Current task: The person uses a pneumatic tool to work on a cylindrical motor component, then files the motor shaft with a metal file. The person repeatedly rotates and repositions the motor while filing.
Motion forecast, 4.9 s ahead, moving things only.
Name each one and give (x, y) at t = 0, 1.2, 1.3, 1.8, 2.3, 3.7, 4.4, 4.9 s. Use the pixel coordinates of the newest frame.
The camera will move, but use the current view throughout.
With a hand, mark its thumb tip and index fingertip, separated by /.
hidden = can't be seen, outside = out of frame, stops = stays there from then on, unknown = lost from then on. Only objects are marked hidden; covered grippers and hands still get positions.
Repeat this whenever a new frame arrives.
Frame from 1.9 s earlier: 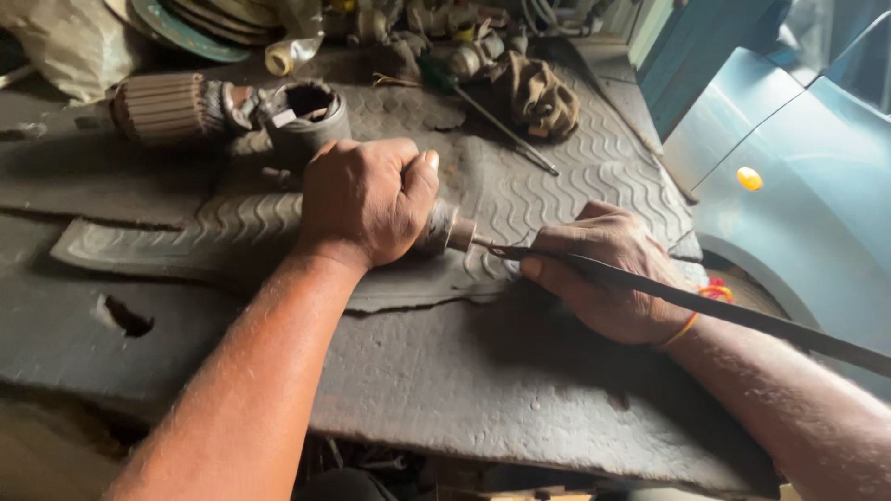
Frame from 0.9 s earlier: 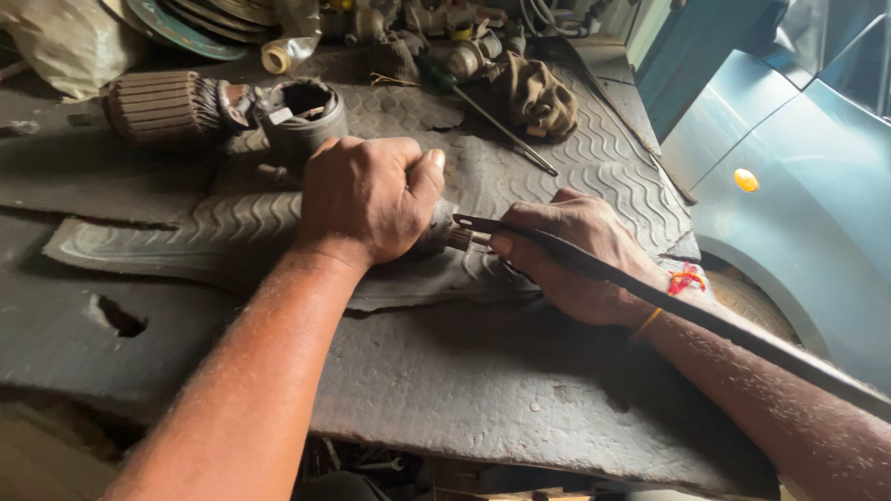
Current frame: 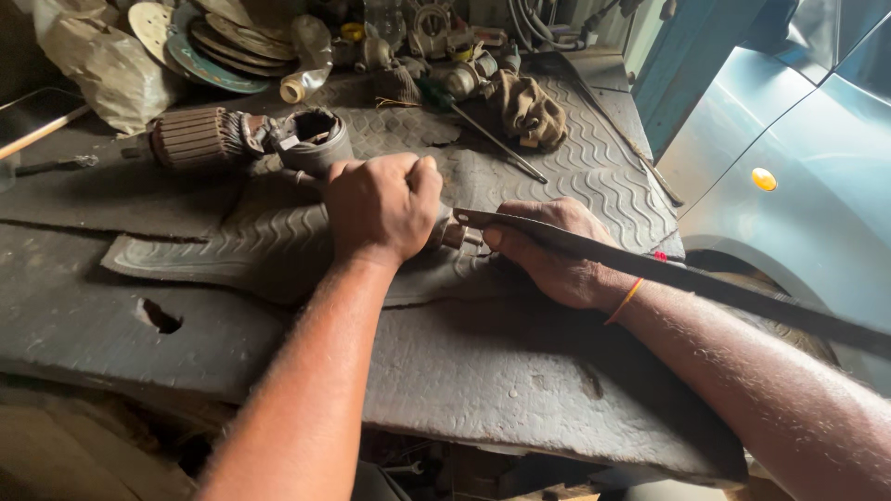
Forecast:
long dark hacksaw blade: (668, 274) (634, 295) (623, 304) (584, 258) (633, 241) (580, 178) (684, 244) (645, 282)
left hand: (432, 153)/(421, 187) (441, 168)/(419, 193) (439, 170)/(418, 196) (440, 169)/(417, 195) (440, 164)/(421, 189) (432, 150)/(419, 172) (446, 170)/(428, 184) (452, 175)/(431, 191)
right hand: (491, 235)/(497, 238) (513, 212)/(519, 198) (515, 214)/(515, 183) (500, 181)/(512, 159) (508, 165)/(501, 163) (474, 211)/(480, 148) (539, 219)/(523, 193) (495, 247)/(487, 221)

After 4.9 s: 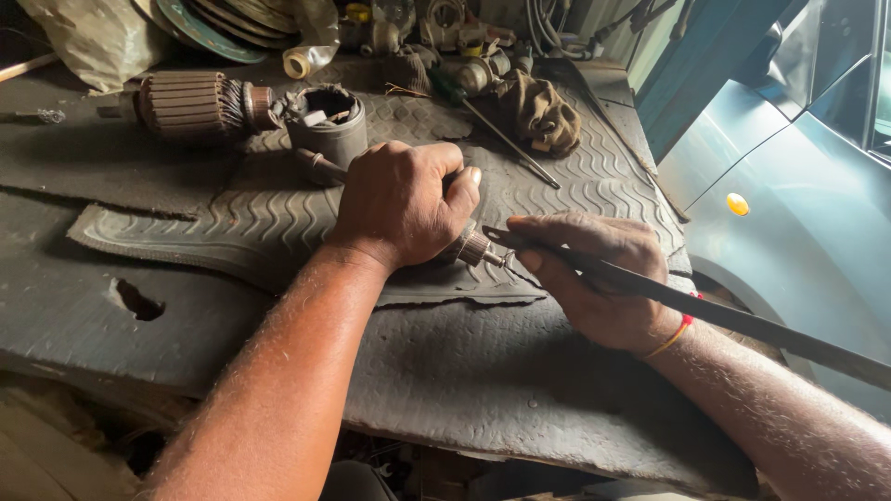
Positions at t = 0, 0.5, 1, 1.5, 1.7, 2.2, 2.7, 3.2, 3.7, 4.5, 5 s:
long dark hacksaw blade: (682, 302) (680, 299) (678, 305) (679, 304) (676, 301) (671, 305) (672, 313) (705, 283) (670, 300) (647, 315) (660, 319)
left hand: (475, 172)/(449, 187) (474, 169)/(450, 186) (473, 163)/(447, 183) (468, 160)/(444, 188) (468, 159)/(445, 189) (468, 159)/(444, 187) (461, 152)/(440, 183) stops
right hand: (521, 253)/(515, 225) (523, 254)/(511, 232) (515, 250)/(506, 229) (523, 245)/(512, 228) (518, 247)/(507, 229) (515, 246)/(504, 230) (512, 245)/(503, 225) (543, 235)/(532, 222) (517, 250)/(506, 225) (506, 249)/(492, 228) (512, 254)/(498, 230)

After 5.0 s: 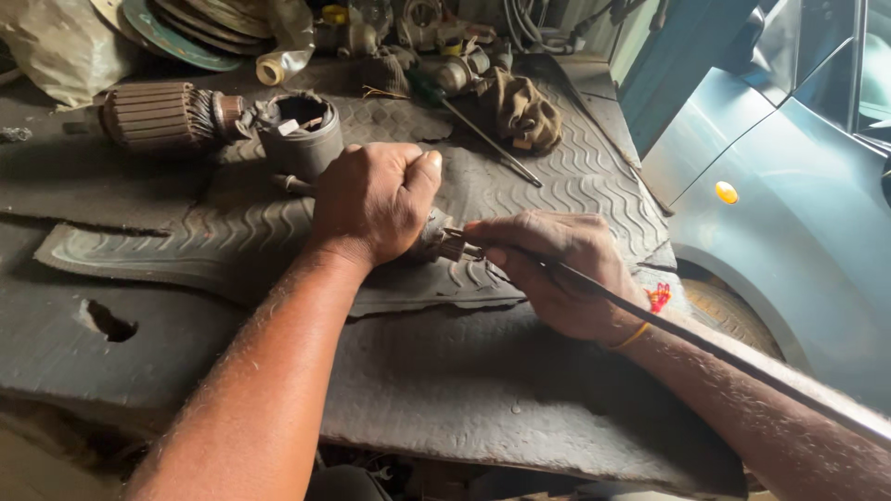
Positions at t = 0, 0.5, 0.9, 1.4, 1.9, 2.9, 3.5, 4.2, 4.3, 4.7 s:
long dark hacksaw blade: (643, 315) (652, 306) (663, 293) (672, 280) (666, 293) (659, 297) (657, 297) (666, 286) stops
left hand: (441, 152)/(421, 187) (440, 153)/(420, 187) (442, 162)/(423, 188) (441, 170)/(423, 193) (440, 178)/(418, 193) (439, 173)/(419, 193) stops
right hand: (493, 254)/(478, 230) (491, 249)/(478, 227) (503, 233)/(489, 212) (512, 238)/(500, 222) (512, 242)/(499, 220) (496, 242)/(483, 221) (496, 244)/(482, 220) (510, 239)/(498, 216) (507, 240)/(495, 216) (508, 242)/(491, 222)

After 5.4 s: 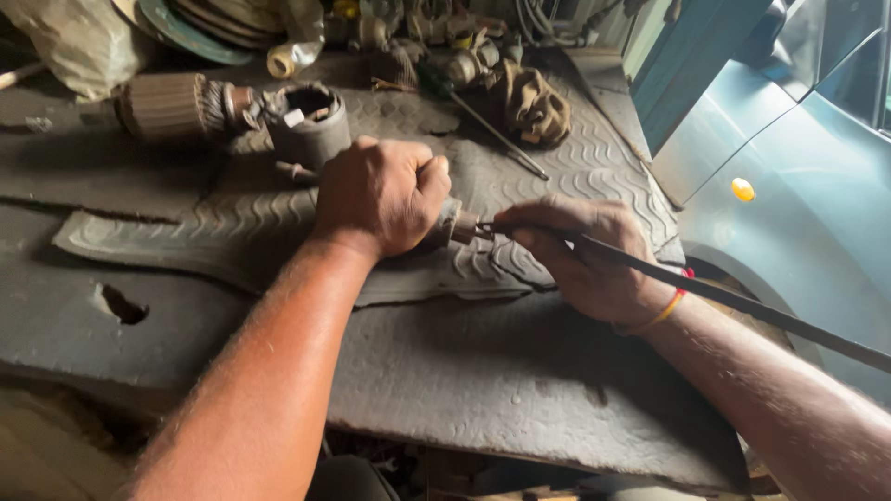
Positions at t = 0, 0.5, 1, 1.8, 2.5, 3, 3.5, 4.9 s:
small motor armature with shaft: (440, 223) (442, 225) (439, 225) (443, 223) (417, 205) (415, 204) (460, 200) (465, 173)
long dark hacksaw blade: (682, 283) (673, 283) (668, 285) (662, 313) (680, 295) (699, 296) (761, 263) (558, 58)
left hand: (445, 162)/(423, 187) (445, 163)/(428, 174) (443, 160)/(425, 181) (451, 155)/(428, 183) (360, 93)/(351, 136) (378, 145)/(327, 162) (452, 162)/(399, 152) (464, 125)/(428, 78)
right hand: (514, 237)/(500, 223) (509, 237)/(495, 216) (508, 241)/(494, 220) (496, 241)/(482, 222) (505, 230)/(492, 210) (513, 229)/(498, 207) (526, 225)/(517, 213) (524, 87)/(505, 50)

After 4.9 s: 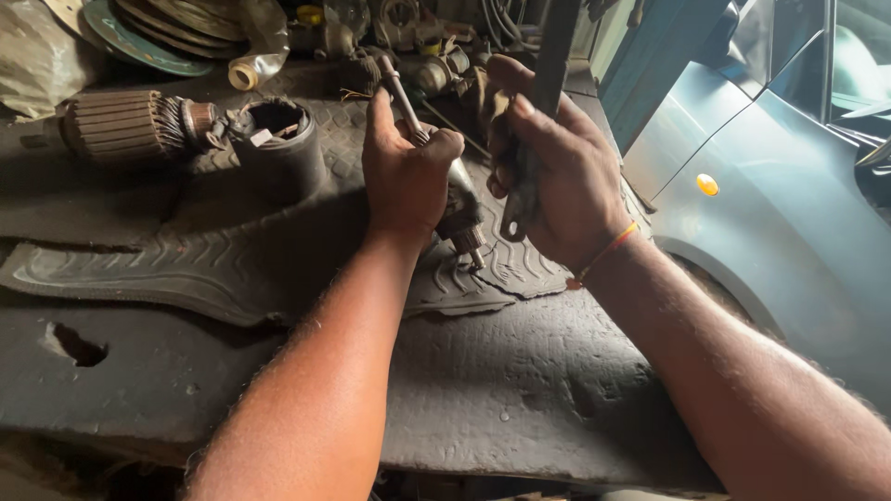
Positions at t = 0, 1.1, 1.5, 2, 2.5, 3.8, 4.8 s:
long dark hacksaw blade: (550, 70) (591, 68) (576, 73) (588, 82) (577, 75) (576, 98) (559, 81)
left hand: (452, 135)/(411, 85) (441, 124)/(408, 83) (436, 119)/(406, 85) (429, 122)/(400, 96) (431, 116)/(398, 90) (426, 110)/(400, 99) (423, 100)/(394, 104)
right hand: (517, 99)/(494, 60) (602, 71)/(531, 134) (579, 84)/(537, 168) (572, 88)/(534, 167) (583, 80)/(536, 163) (560, 100)/(537, 175) (541, 87)/(518, 165)

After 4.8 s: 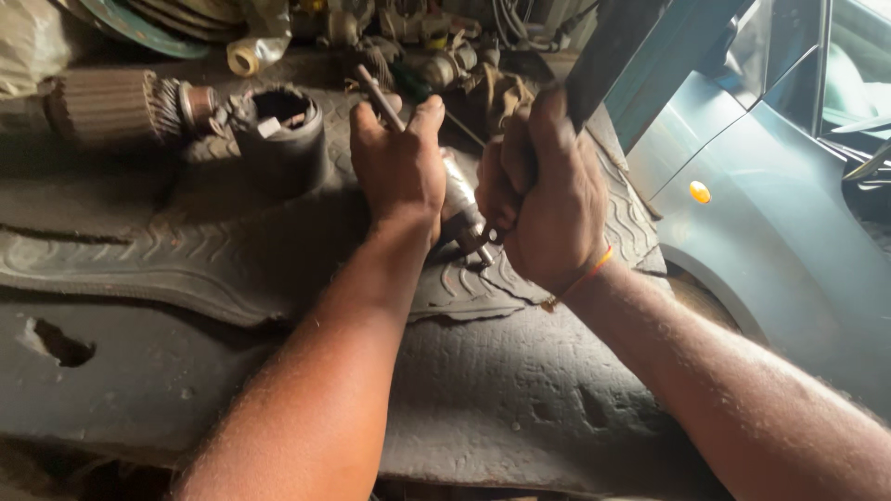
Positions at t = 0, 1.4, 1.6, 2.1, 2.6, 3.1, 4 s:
long dark hacksaw blade: (585, 86) (603, 87) (601, 90) (593, 99) (629, 89) (611, 85) (601, 88)
left hand: (432, 97)/(399, 99) (431, 80)/(412, 106) (430, 79)/(411, 107) (427, 81)/(404, 102) (408, 90)/(424, 101) (399, 97)/(412, 98) (399, 100)/(418, 102)
right hand: (567, 91)/(534, 171) (594, 91)/(547, 175) (588, 91)/(545, 176) (563, 123)/(543, 194) (630, 94)/(568, 182) (609, 87)/(551, 181) (600, 93)/(545, 184)

